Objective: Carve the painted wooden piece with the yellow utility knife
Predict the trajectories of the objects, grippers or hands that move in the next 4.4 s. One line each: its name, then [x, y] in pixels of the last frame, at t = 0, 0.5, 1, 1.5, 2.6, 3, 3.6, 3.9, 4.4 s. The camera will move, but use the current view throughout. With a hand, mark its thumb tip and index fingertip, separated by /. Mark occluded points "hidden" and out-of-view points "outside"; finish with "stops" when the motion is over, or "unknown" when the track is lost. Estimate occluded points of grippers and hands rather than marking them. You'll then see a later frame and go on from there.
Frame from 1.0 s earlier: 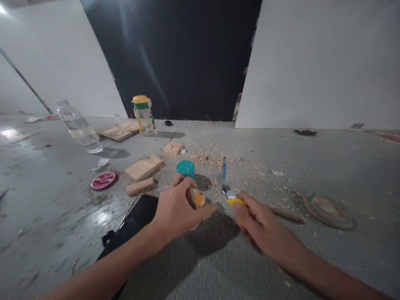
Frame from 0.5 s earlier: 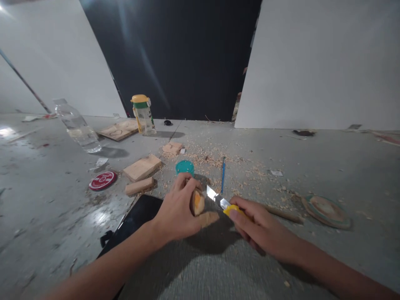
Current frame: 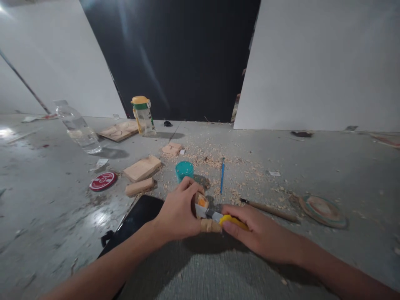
yellow utility knife: [226, 220] [227, 215] [227, 220] [232, 208] [230, 204] [227, 221] [226, 224] [228, 202] [226, 225]
left hand: [219, 226]/[204, 201] [216, 213]/[199, 196] [216, 222]/[199, 202] [217, 211]/[196, 198] [214, 208]/[198, 197] [220, 230]/[202, 200] [220, 231]/[205, 206] [215, 212]/[199, 201] [221, 242]/[204, 206]
right hand: [220, 223]/[229, 235] [222, 214]/[231, 229] [221, 222]/[232, 234] [224, 208]/[234, 224] [223, 206]/[233, 222] [221, 224]/[230, 235] [220, 228]/[230, 237] [225, 205]/[234, 219] [221, 231]/[231, 238]

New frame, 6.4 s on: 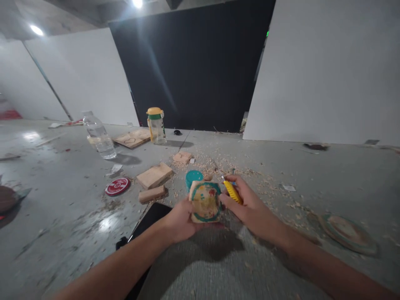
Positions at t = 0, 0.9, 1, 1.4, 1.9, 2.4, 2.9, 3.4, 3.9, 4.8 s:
yellow utility knife: [232, 192] [228, 214] [228, 215] [233, 210] [233, 215] [231, 212] [248, 185] [238, 215] [245, 218] [244, 220]
left hand: [210, 210]/[218, 199] [224, 221]/[226, 196] [225, 222]/[227, 198] [224, 211]/[219, 191] [225, 216]/[216, 186] [229, 215]/[219, 189] [221, 203]/[215, 187] [230, 224]/[215, 184] [231, 223]/[214, 197] [229, 225]/[213, 199]
right hand: [221, 194]/[220, 183] [225, 222]/[222, 217] [225, 222]/[221, 216] [231, 213]/[232, 208] [234, 223]/[217, 205] [235, 220]/[220, 201] [248, 195]/[238, 177] [242, 224]/[222, 205] [247, 226]/[227, 209] [247, 227]/[227, 209]

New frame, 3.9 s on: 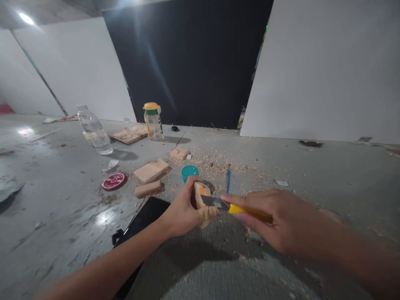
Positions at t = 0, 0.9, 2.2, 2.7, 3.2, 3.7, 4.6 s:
yellow utility knife: [236, 209] [236, 212] [235, 196] [231, 212] [230, 208] [244, 178] [237, 209]
right hand: [238, 217]/[220, 201] [238, 218]/[220, 201] [236, 200]/[226, 187] [234, 218]/[221, 206] [233, 215]/[220, 202] [242, 185]/[235, 173] [228, 202]/[229, 212]

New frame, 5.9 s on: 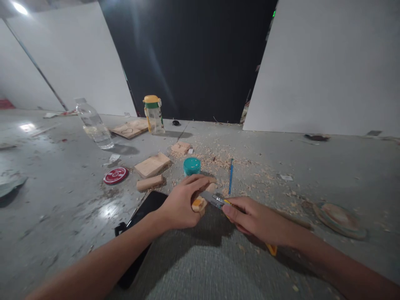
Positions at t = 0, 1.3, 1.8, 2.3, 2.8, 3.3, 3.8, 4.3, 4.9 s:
painted wooden piece: [200, 202] [200, 192] [198, 185] [205, 190] [205, 187] [199, 186] [203, 186] [204, 185] [198, 183]
yellow utility knife: [231, 208] [229, 211] [229, 200] [229, 214] [229, 210] [238, 189] [225, 214] [226, 214] [233, 189]
left hand: [200, 206]/[218, 183] [201, 202]/[212, 180] [216, 202]/[213, 178] [222, 227]/[218, 179] [225, 222]/[219, 183] [220, 200]/[213, 186] [218, 226]/[213, 175] [219, 227]/[214, 175] [211, 188]/[210, 174]
right hand: [219, 206]/[234, 224] [218, 207]/[233, 225] [225, 199]/[220, 202] [227, 219]/[221, 219] [229, 218]/[223, 211] [235, 196]/[229, 186] [230, 221]/[215, 204] [232, 223]/[219, 209] [233, 199]/[229, 188]

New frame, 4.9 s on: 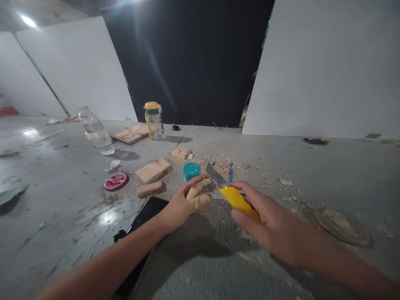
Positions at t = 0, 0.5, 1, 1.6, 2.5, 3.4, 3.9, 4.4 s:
painted wooden piece: [198, 188] [198, 198] [198, 200] [200, 192] [202, 191] [202, 190] [197, 189] [198, 193]
yellow utility knife: [233, 195] [242, 191] [240, 194] [218, 204] [225, 201] [228, 201] [233, 198] [228, 191]
left hand: [210, 194]/[210, 179] [187, 174]/[211, 176] [192, 180]/[214, 180] [214, 205]/[216, 185] [222, 208]/[220, 199] [223, 202]/[212, 202] [219, 194]/[210, 199] [205, 192]/[210, 185]
right hand: [233, 205]/[228, 194] [238, 183]/[231, 201] [240, 179]/[239, 201] [233, 212]/[211, 197] [250, 221]/[217, 198] [264, 229]/[221, 197] [263, 228]/[222, 195] [240, 204]/[220, 180]

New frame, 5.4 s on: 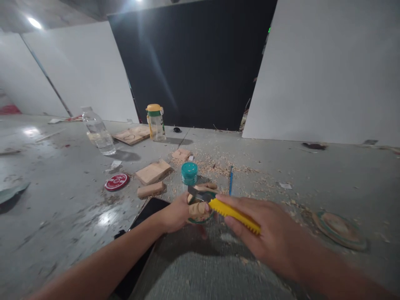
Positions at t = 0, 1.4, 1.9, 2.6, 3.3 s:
painted wooden piece: [202, 200] [202, 193] [200, 189] [200, 189] [195, 189]
yellow utility knife: [226, 210] [226, 209] [225, 205] [227, 208] [229, 196]
left hand: [210, 210]/[218, 193] [215, 210]/[217, 186] [218, 203]/[211, 183] [216, 208]/[212, 182] [211, 195]/[206, 179]
right hand: [230, 216]/[214, 198] [230, 217]/[224, 212] [231, 213]/[232, 209] [231, 216]/[225, 209] [233, 202]/[237, 208]

